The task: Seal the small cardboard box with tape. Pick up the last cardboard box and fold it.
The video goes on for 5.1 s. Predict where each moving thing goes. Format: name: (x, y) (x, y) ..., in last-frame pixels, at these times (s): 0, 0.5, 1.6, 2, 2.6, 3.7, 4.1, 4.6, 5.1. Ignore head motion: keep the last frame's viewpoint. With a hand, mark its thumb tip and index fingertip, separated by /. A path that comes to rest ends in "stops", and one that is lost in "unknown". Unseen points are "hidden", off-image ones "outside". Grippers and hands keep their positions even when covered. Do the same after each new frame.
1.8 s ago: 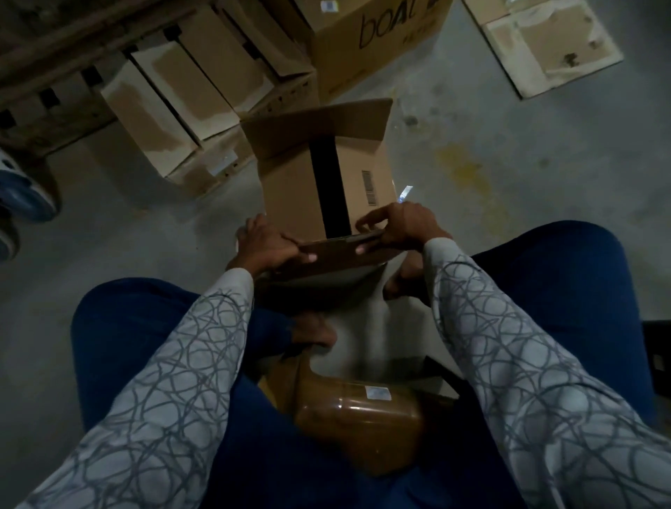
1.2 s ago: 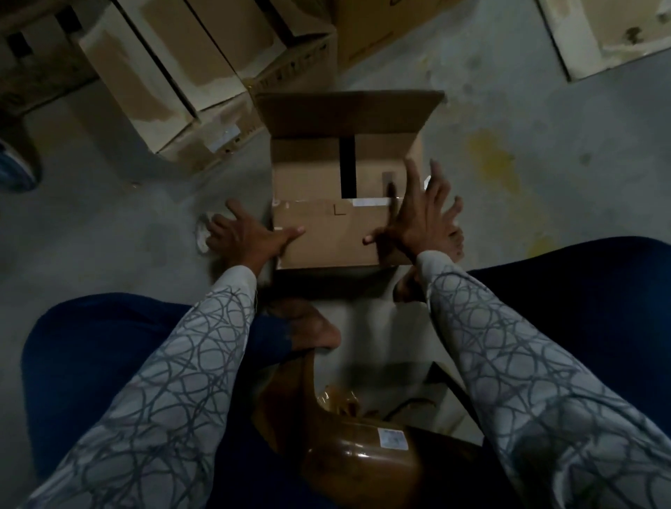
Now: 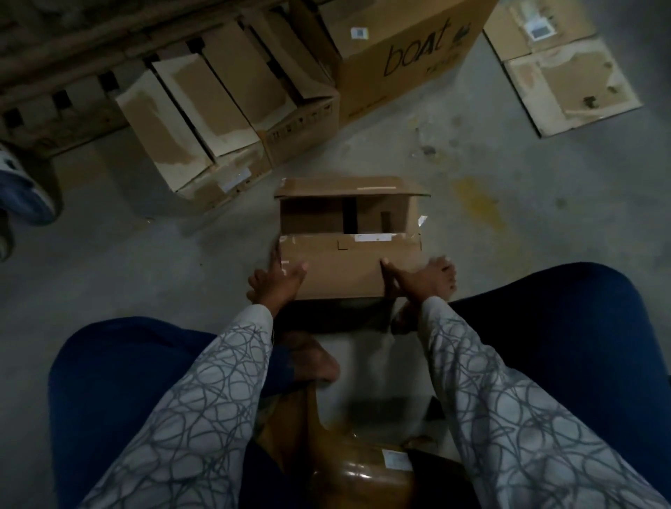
small brown cardboard box with white label: (350, 241) (330, 217) (183, 121) (132, 96) (127, 101) stops
cardboard box with pale torn flaps: (561, 63) (561, 63) (561, 63) (561, 63) (561, 63) (561, 63) (561, 63) (561, 63) (543, 80)
roll of clear tape: hidden hidden hidden hidden (144, 201) (396, 184) outside outside (551, 75)
left hand: (312, 267)/(276, 252) (300, 270)/(271, 264) (82, 145)/(98, 174) (19, 110)/(45, 134) (138, 161)/(139, 157) (410, 194)/(413, 176) outside outside (556, 67)/(552, 69)
right hand: (380, 253)/(437, 257) (359, 248)/(391, 235) (181, 112)/(206, 72) (145, 90)/(158, 48) (169, 133)/(195, 87) (456, 181)/(456, 179) outside outside (563, 101)/(555, 134)

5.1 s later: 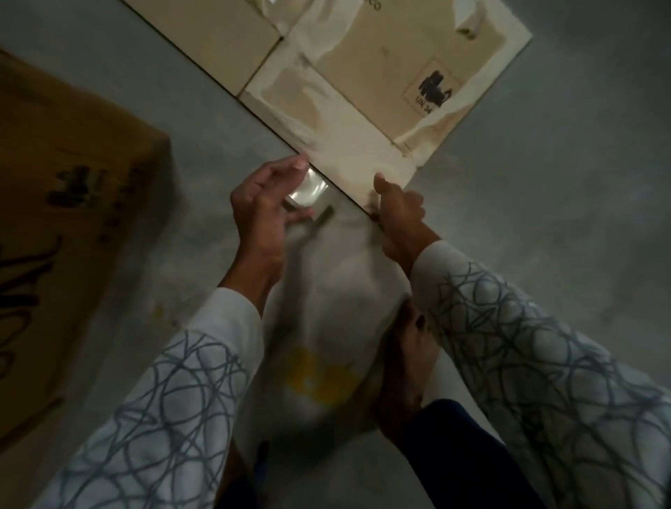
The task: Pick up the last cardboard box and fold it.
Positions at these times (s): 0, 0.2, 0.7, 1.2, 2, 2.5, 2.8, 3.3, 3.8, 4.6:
cardboard box with pale torn flaps: (335, 68) (336, 66) (330, 80) outside outside outside outside outside outside outside
roll of clear tape: (306, 189) (310, 200) (257, 357) hidden outside hidden hidden hidden hidden outside
left hand: (304, 172)/(303, 164) (304, 184)/(302, 175) (227, 170)/(303, 233) unknown
right hand: (372, 166)/(394, 194) (362, 158)/(380, 181) (382, 288)/(381, 265) unknown

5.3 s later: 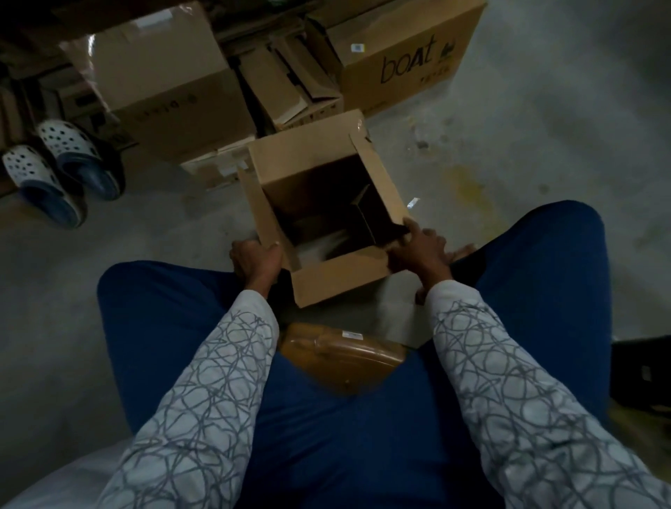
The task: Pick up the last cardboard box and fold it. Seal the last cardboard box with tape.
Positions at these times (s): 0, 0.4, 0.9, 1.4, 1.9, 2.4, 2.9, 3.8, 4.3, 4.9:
cardboard box with pale torn flaps: (325, 210) (336, 216) (344, 214) (352, 219) (344, 212) (349, 223) (351, 220) (356, 222) stops
roll of clear tape: (270, 267) (258, 258) (267, 277) (275, 293) hidden hidden hidden (331, 262) (372, 302) (391, 209)
left hand: (281, 243)/(263, 253) (305, 273)/(308, 258) (289, 274)/(293, 268) (296, 246)/(263, 262) (295, 247)/(266, 245) (307, 241)/(291, 249) (308, 235)/(296, 242) (318, 230)/(297, 196) (245, 211)/(229, 196) (270, 215)/(244, 212)
right hand: (391, 251)/(409, 218) (373, 272)/(394, 244) (406, 269)/(412, 259) (379, 250)/(395, 240) (385, 245)/(415, 214) (400, 150)/(399, 146) (394, 219)/(397, 202) (320, 260)/(336, 244) (345, 274)/(351, 274) (351, 196)/(366, 194)

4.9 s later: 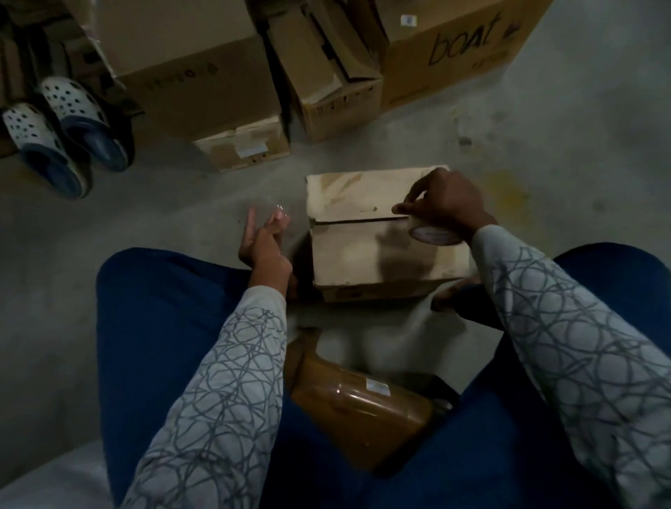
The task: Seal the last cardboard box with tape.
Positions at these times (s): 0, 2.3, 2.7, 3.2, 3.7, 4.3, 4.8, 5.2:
cardboard box with pale torn flaps: (386, 229) (383, 228) (382, 224) (362, 197) (353, 185) (356, 192) stops
roll of clear tape: (436, 231) (487, 253) (476, 257) (458, 251) (405, 270) (394, 260) stops
small blade with blue end: (449, 207) (449, 207) (449, 207) (449, 207) (449, 207) (449, 207) (441, 221) (432, 240)
left hand: (290, 220)/(261, 212) (319, 216)/(309, 222) (413, 240)/(374, 210) (412, 274)/(422, 223) (387, 273)/(392, 238) (443, 245)/(439, 220) (451, 238)/(452, 220) (399, 266)/(391, 267)
right hand: (390, 211)/(407, 208) (461, 219)/(476, 220) (458, 219)/(465, 225) (439, 225)/(449, 228) (400, 242)/(403, 245) (447, 212)/(442, 226) (447, 212)/(444, 226) (420, 259)/(437, 257)

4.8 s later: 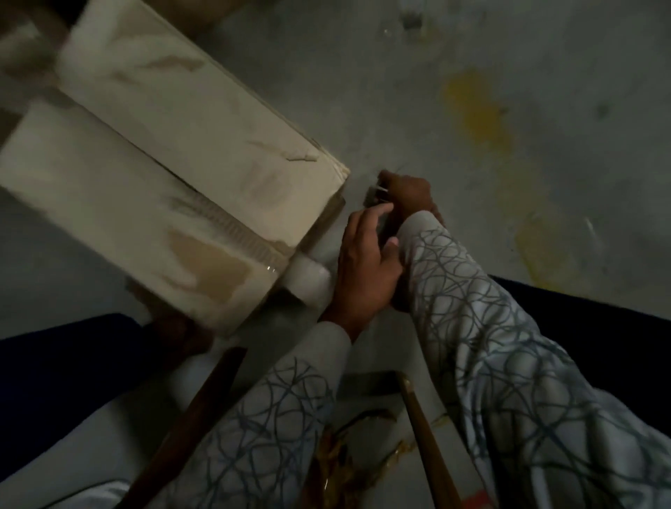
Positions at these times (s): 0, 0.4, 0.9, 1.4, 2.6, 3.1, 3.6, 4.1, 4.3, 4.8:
roll of clear tape: (306, 279) (315, 278) (332, 290) (363, 306) (358, 310) (319, 354) (295, 454) (312, 382) (303, 414) (287, 421)
small blade with blue end: (377, 192) (351, 265) (337, 269) (326, 299) (338, 249) (367, 302) outside (359, 413) (328, 458) outside
left hand: (389, 239)/(389, 204) (304, 319)/(293, 318) (312, 293)/(298, 297) (329, 311)/(330, 306) (325, 363)/(325, 351) (281, 484)/(274, 470) outside outside/(235, 505) outside/(239, 501) (223, 508)/outside
right hand: (384, 176)/(384, 196) (338, 295)/(365, 295) (359, 294)/(363, 275) (369, 312)/(339, 299) (345, 283)/(336, 294) (377, 373)/(352, 326) outside (330, 472)/(327, 418) outside/(280, 455) outside/(259, 505)

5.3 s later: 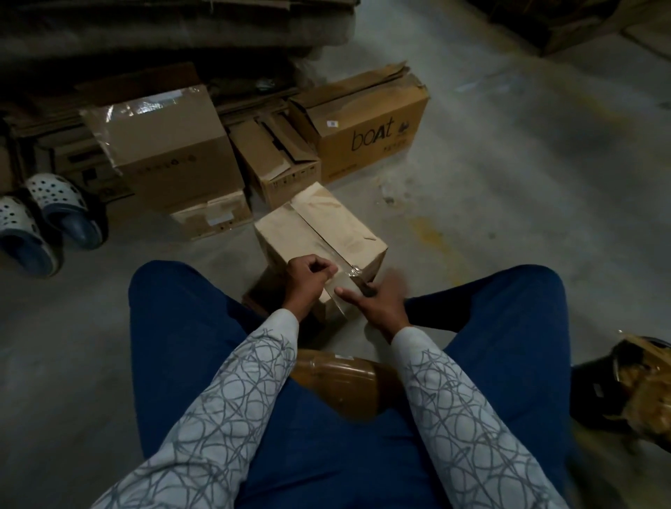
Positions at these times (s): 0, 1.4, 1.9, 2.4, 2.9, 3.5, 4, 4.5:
roll of clear tape: (348, 299) (395, 276) (400, 252) (389, 268) (400, 251) (347, 315) (355, 297) (349, 302)
small blade with blue end: (363, 285) hidden hidden (397, 267) (407, 258) (366, 311) hidden hidden
left hand: (333, 272)/(334, 267) (410, 228)/(411, 225) (413, 209)/(413, 207) (408, 220)/(402, 211) (404, 221)/(403, 225) (406, 218)/(403, 225) (400, 222)/(403, 215) (381, 244)/(380, 219)
right hand: (345, 287)/(367, 279) (399, 269)/(396, 277) (406, 242)/(400, 249) (394, 255)/(392, 262) (395, 241)/(394, 256) (389, 277)/(386, 282) (370, 280)/(356, 298) (359, 272)/(344, 299)

